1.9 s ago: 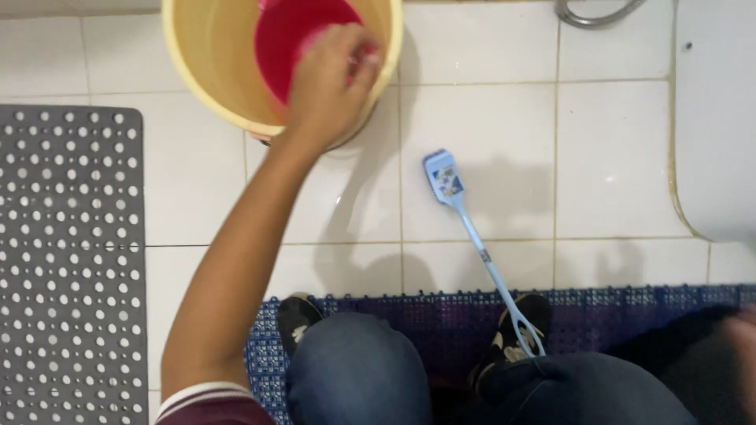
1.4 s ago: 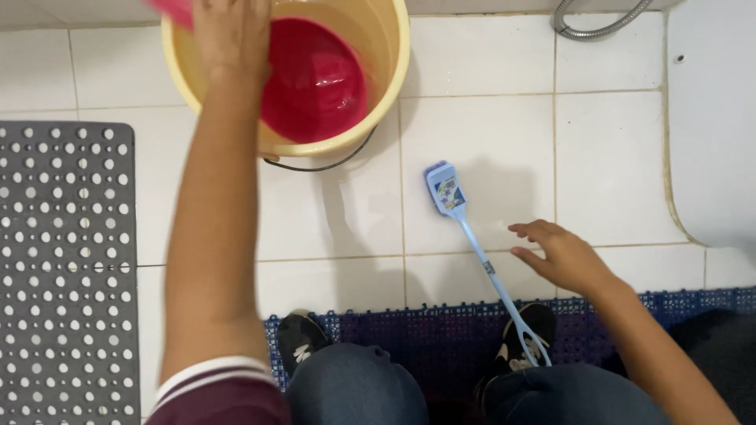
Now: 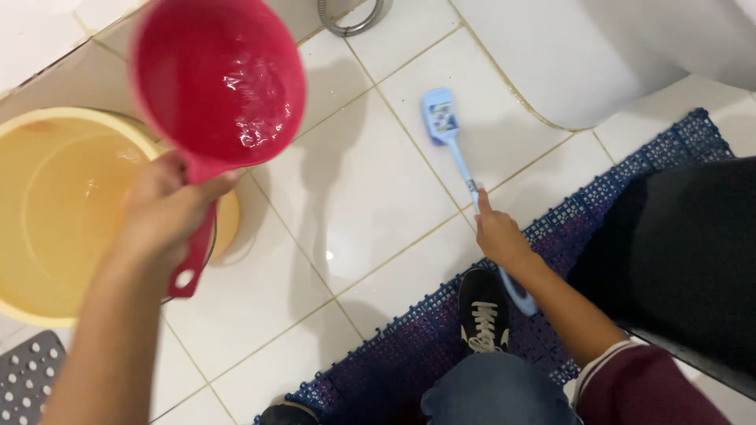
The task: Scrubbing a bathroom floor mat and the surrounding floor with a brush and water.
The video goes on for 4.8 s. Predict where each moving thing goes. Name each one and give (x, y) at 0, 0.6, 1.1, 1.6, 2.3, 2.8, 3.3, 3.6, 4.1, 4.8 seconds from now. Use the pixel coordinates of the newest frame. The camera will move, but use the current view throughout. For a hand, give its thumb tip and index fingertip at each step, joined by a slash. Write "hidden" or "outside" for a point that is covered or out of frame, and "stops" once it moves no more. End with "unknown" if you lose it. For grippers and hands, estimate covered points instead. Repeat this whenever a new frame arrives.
light blue long-handled scrub brush: (463, 169) (480, 136) (484, 138) (465, 86) (467, 78) (429, 77) (419, 107) (448, 55) (401, 63) (503, 116)
pink plastic water dipper: (216, 94) (296, 74) (288, 73) (261, 51) (208, 52) (137, 131) (57, 174) (96, 247) (90, 204) (90, 204)
left hand: (233, 176)/(221, 157) (335, 129)/(320, 118) (333, 132)/(319, 119) (330, 114)/(307, 102) (263, 111)/(237, 91) (149, 226)/(112, 212) (54, 251)/(53, 247) (86, 283)/(69, 288) (386, 144)/(373, 127) (390, 160)/(390, 152)
right hand: (479, 214)/(485, 185) (480, 192)/(500, 157) (514, 217)/(520, 182) (493, 159)/(495, 122) (501, 161)/(504, 117) (474, 173)/(459, 123) (492, 178)/(468, 132) (470, 142)/(476, 98) (439, 149)/(433, 109) (553, 198)/(535, 145)

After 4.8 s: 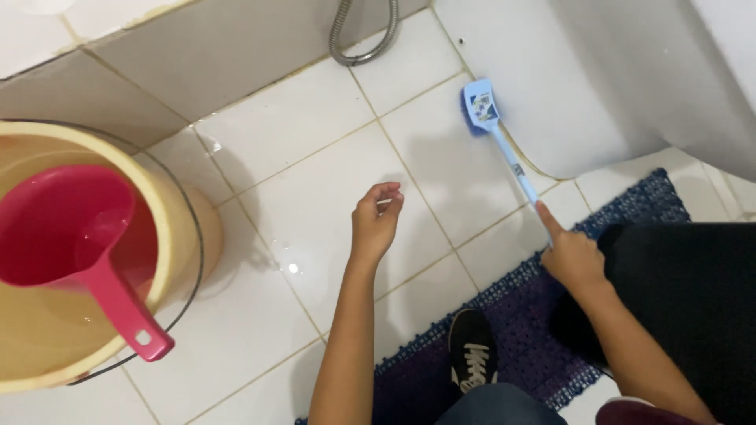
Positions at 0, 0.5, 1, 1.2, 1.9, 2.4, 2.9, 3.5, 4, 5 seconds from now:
light blue long-handled scrub brush: (512, 159) (404, 104) (307, 188) (383, 107) (488, 141) (490, 128) (523, 208) (468, 159) (437, 95) (399, 183)
left hand: (399, 194)/(398, 185) (402, 203)/(401, 194) (386, 188)/(387, 181) (376, 188)/(378, 181) (383, 189)/(384, 183) (388, 192)/(390, 187) (395, 191)/(396, 185) (406, 197)/(406, 190) (402, 207)/(400, 199) (379, 212)/(367, 200)
right hand: (548, 239)/(533, 187) (437, 192)/(430, 138) (399, 238)/(385, 217) (445, 193)/(422, 146) (515, 236)/(504, 188) (517, 214)/(517, 175) (541, 283)/(544, 250) (492, 231)/(492, 196) (467, 174)/(458, 129) (423, 256)/(417, 227)

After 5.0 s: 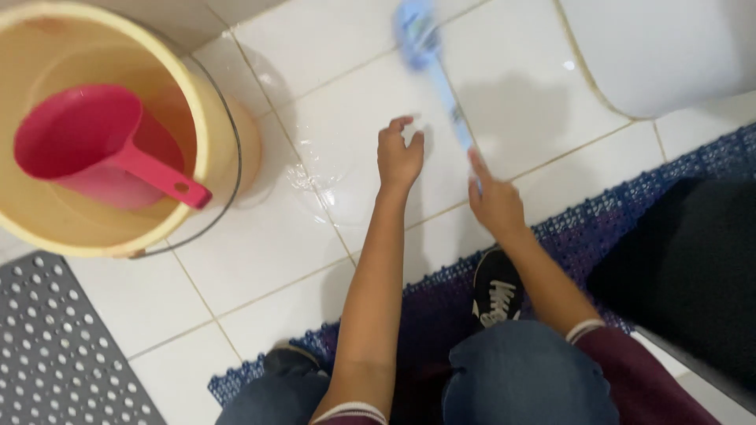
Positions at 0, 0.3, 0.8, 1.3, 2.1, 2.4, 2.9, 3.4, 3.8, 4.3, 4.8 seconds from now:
light blue long-handled scrub brush: (449, 100) (336, 121) (396, 41) (534, 182) (543, 172) (441, 206) (529, 32) outside (459, 16) (557, 136) (422, 87)
left hand: (423, 132)/(411, 118) (405, 128)/(388, 110) (404, 130)/(387, 111) (455, 149)/(449, 140) (451, 153)/(444, 144) (431, 140)/(424, 130) (432, 146)/(426, 135) (429, 151)/(426, 141) (432, 149)/(428, 139) (438, 142)/(434, 132) (423, 143)/(410, 129)
right hand: (464, 185)/(462, 153) (422, 187)/(414, 165) (425, 143)/(414, 100) (553, 271)/(565, 234) (556, 262)/(565, 221) (515, 271)/(496, 233) (534, 142)/(535, 89) (528, 79)/(536, 22) (499, 121)/(496, 66) (535, 232)/(552, 186) (458, 183)/(444, 134)

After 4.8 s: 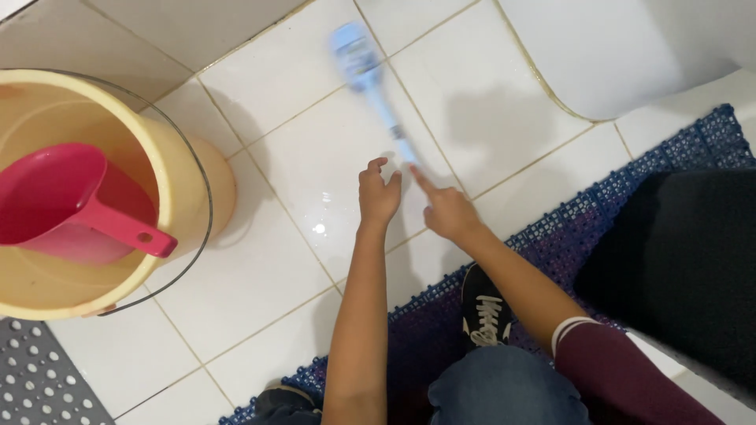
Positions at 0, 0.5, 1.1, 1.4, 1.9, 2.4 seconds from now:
light blue long-handled scrub brush: (390, 120) (503, 164) (480, 147) (461, 149) (477, 117) (525, 171)
left hand: (398, 172)/(384, 160) (398, 173)/(389, 163) (403, 178)/(391, 167) (406, 177)/(396, 167) (392, 173)/(380, 162) (382, 169)/(374, 160)
right hand: (436, 207)/(416, 163) (525, 249)/(527, 203) (477, 246)/(479, 202) (488, 236)/(485, 191) (478, 219)/(477, 172) (524, 266)/(531, 222)

